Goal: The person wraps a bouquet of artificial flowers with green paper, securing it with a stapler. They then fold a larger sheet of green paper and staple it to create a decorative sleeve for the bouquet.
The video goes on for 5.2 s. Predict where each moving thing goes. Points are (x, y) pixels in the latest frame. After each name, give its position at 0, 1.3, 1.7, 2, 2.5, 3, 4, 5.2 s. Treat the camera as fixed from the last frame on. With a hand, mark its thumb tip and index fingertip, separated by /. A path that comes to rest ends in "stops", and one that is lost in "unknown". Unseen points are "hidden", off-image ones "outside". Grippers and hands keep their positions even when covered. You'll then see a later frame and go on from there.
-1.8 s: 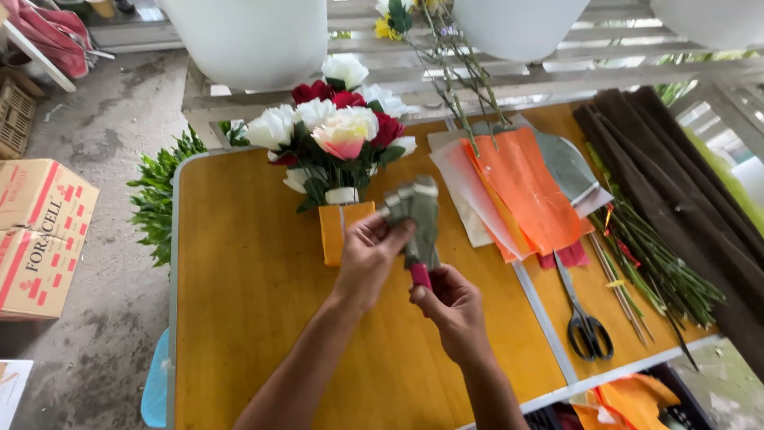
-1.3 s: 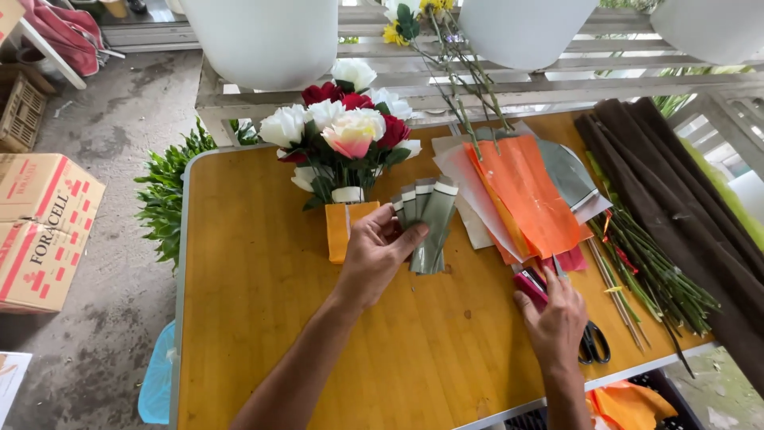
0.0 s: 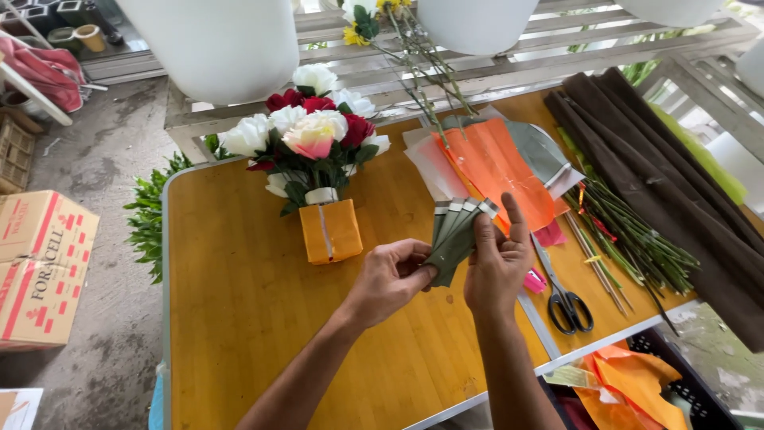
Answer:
pleated green paper fan: (456, 236) (286, 277) (268, 295) (261, 286) stops
green paper sheet with white border: (538, 155) hidden hidden (422, 284) (391, 308) (402, 284) (397, 277) (391, 314)
left hand: (437, 271)/(442, 255) (293, 303)/(285, 287) (269, 316)/(251, 294) (263, 305)/(241, 283) (320, 357)/(320, 348) (319, 309)/(294, 278) (310, 275)/(307, 269) (320, 342)/(314, 343)

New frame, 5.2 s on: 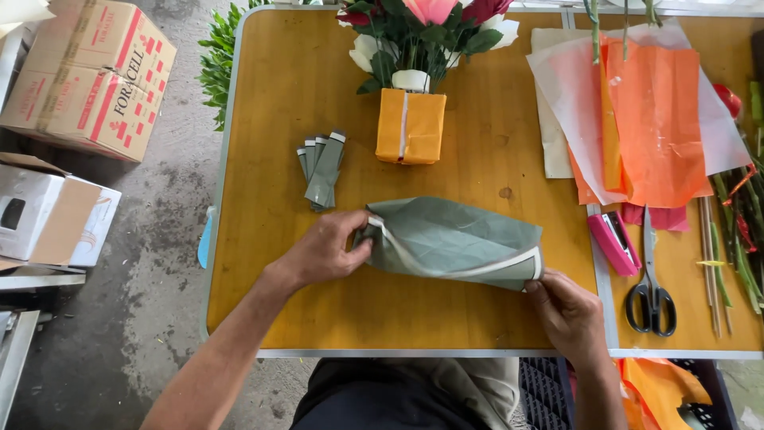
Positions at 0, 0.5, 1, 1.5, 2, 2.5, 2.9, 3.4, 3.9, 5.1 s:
green paper sheet with white border: (454, 244) (455, 240) (457, 237) (460, 235) (459, 237) (460, 236) (469, 239) (442, 300) (441, 283) (462, 232)
left hand: (369, 245)/(364, 244) (374, 224)/(366, 220) (378, 214)/(374, 206) (384, 208)/(378, 183) (379, 209)/(387, 191) (380, 207)/(387, 189) (386, 209)/(385, 176) (433, 304)/(438, 310) (385, 280)/(393, 287) (397, 238)/(396, 229)
right hand: (529, 288)/(528, 286) (527, 270)/(539, 261) (528, 266)/(530, 257) (532, 261)/(534, 247) (532, 256)/(537, 246) (532, 255)/(537, 247) (548, 265)/(570, 254) (514, 421)/(535, 326) (513, 304)/(495, 298) (508, 272)/(535, 232)

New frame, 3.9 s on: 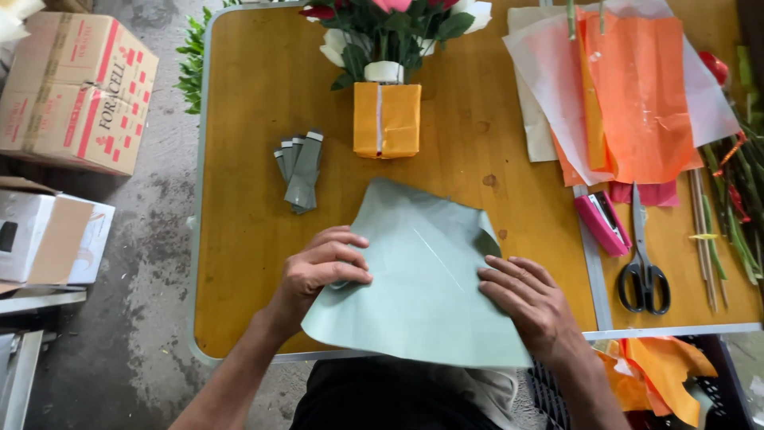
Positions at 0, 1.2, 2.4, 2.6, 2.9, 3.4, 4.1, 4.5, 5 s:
green paper sheet with white border: (420, 277) (444, 223) (452, 235) (451, 236) (452, 238) (453, 237) (455, 232) (460, 233) (450, 233)
left hand: (360, 278)/(369, 284) (379, 234)/(377, 224) (388, 238)/(395, 206) (388, 240)/(394, 218) (389, 235)/(394, 218) (387, 230)/(393, 214) (449, 253)/(445, 210) (436, 247)/(445, 208) (379, 243)/(338, 202)
right hand: (497, 294)/(478, 288) (493, 261)/(517, 218) (499, 262)/(509, 243) (497, 262)/(509, 240) (496, 265)/(517, 239) (496, 267)/(519, 241) (499, 263)/(518, 234) (412, 279)/(431, 232) (456, 290)/(470, 249)

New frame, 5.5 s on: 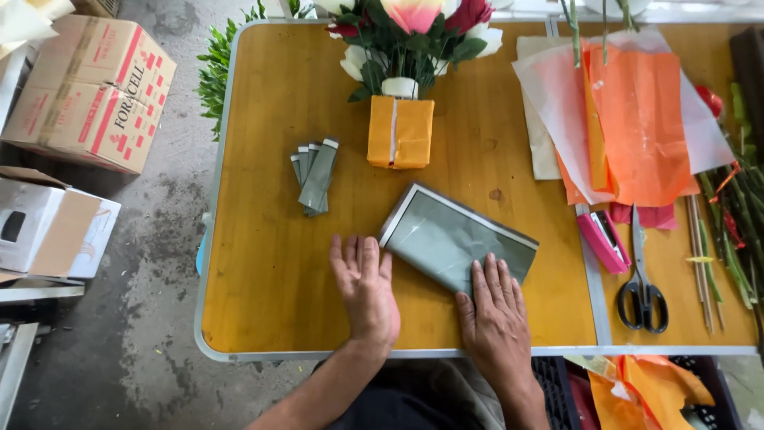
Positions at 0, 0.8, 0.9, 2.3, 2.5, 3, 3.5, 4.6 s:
pleated green paper fan: (314, 176) (314, 176) (314, 176) (366, 196) (366, 196) (327, 189) (333, 192) (333, 192)
green paper sheet with white border: (457, 242) (426, 267) (413, 258) (432, 241) (432, 240) (456, 230) (484, 250) (452, 279)
left hand: (369, 243)/(340, 233) (386, 233)/(394, 212) (376, 226)/(384, 201) (384, 203)/(369, 196) (383, 204)/(368, 197) (347, 195)/(311, 167) (418, 227)/(427, 222) (404, 283)/(403, 285)
right hand: (459, 296)/(478, 261) (459, 258)/(467, 218) (440, 252)/(438, 223) (447, 237)/(450, 234) (449, 237)/(451, 233) (473, 230)/(477, 224) (492, 254)/(498, 238) (489, 242)/(497, 224)

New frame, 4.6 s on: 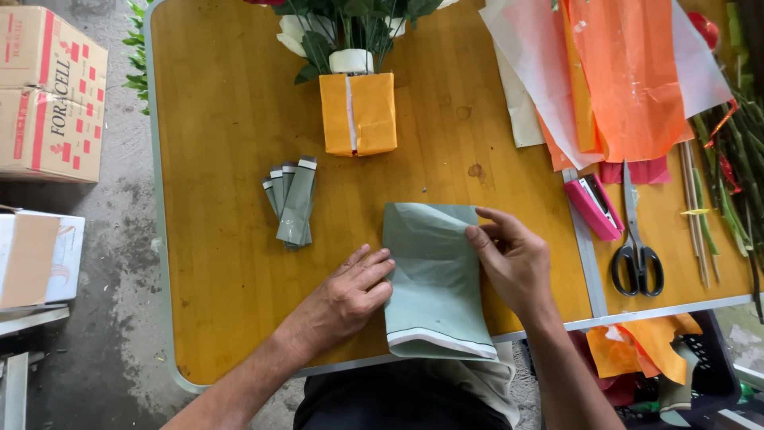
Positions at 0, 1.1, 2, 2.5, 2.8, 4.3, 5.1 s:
green paper sheet with white border: (434, 279) (435, 247) (431, 243) (433, 239) (430, 238) (437, 245) (440, 249)
left hand: (384, 290)/(383, 292) (398, 270)/(389, 224) (395, 268)/(399, 239) (395, 256)/(401, 225) (397, 260)/(389, 223) (407, 274)/(425, 236) (421, 295)/(431, 245)
right hand: (469, 234)/(477, 211) (464, 256)/(475, 227) (461, 245)/(469, 229) (462, 240)/(464, 226) (462, 238)/(464, 224) (454, 277)/(470, 246) (469, 226)/(470, 195)

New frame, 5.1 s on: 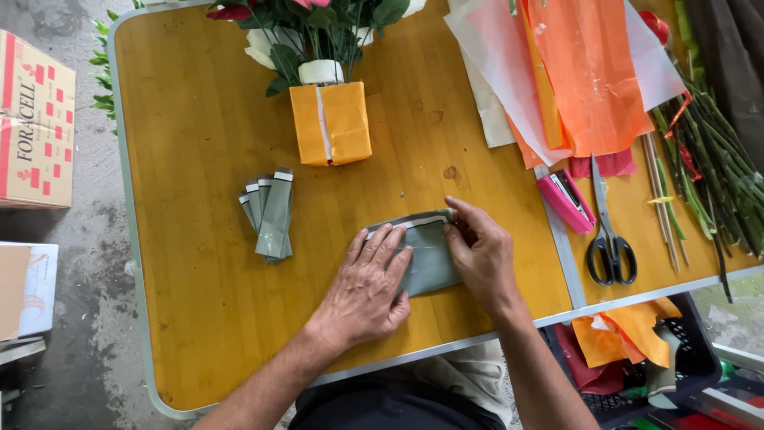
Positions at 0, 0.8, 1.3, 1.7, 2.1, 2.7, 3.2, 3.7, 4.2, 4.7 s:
green paper sheet with white border: (421, 252) (426, 233) (418, 230) (434, 224) (420, 233) (422, 240) (410, 255) (413, 268) (418, 250) (419, 247)
left hand: (405, 298)/(412, 249) (419, 281)/(426, 242) (414, 274)/(425, 237) (410, 281)/(424, 244) (412, 283)/(414, 225) (404, 240)/(395, 210) (393, 272)/(393, 234) (386, 270)/(392, 254) (398, 274)/(396, 228) (399, 260)/(396, 210)
right hand: (449, 227)/(447, 196) (446, 199)/(441, 193) (448, 194)/(445, 192) (392, 247)/(394, 208) (427, 253)/(438, 211) (423, 259)/(450, 211) (443, 299)/(428, 284) (443, 296)/(430, 292) (448, 281)/(456, 247) (436, 268)/(452, 276)

